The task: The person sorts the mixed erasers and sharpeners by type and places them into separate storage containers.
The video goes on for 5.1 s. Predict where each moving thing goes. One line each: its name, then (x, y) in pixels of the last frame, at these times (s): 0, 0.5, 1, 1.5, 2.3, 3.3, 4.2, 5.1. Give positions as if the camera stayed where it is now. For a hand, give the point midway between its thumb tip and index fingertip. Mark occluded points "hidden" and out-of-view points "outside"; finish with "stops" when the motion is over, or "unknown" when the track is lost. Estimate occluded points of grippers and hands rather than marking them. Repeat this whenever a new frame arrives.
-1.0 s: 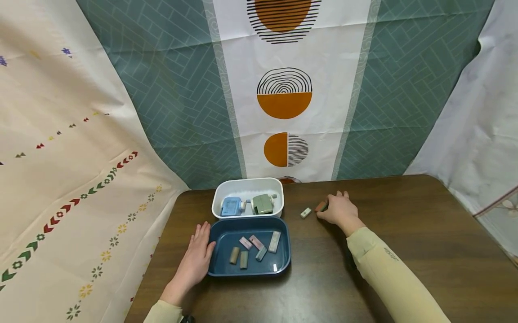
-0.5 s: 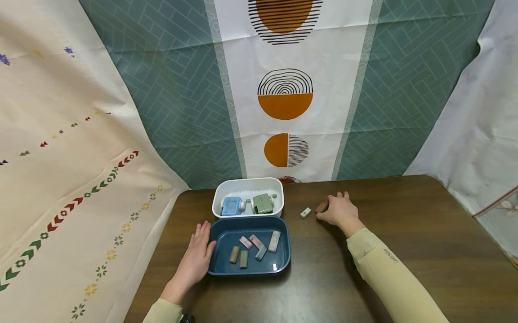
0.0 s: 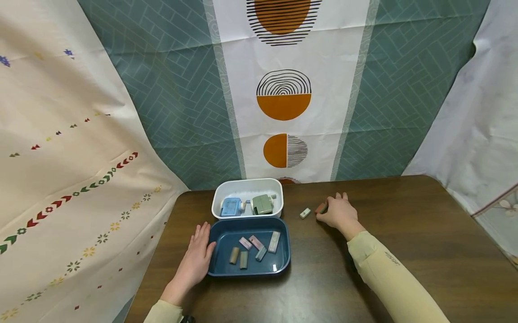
brown eraser: (321, 207) (319, 211) (310, 208) (299, 211) (279, 232) (273, 255) stops
right hand: (322, 214) (318, 216) (309, 213) (300, 216) (279, 236) (273, 244) (278, 237) (295, 225)

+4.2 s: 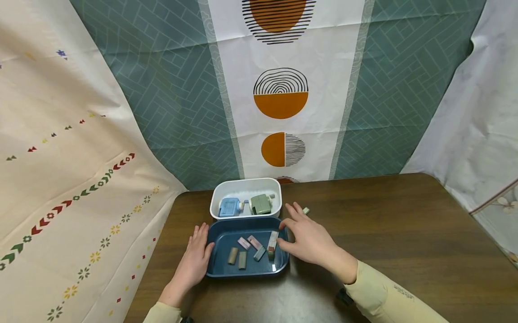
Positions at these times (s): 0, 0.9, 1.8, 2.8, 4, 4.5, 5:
pale green eraser: (305, 211) (305, 211) (305, 211) (305, 211) (304, 212) (302, 210) (294, 208)
right hand: (277, 236) (294, 223) (307, 216) (305, 214) (305, 215) (302, 212) (294, 212)

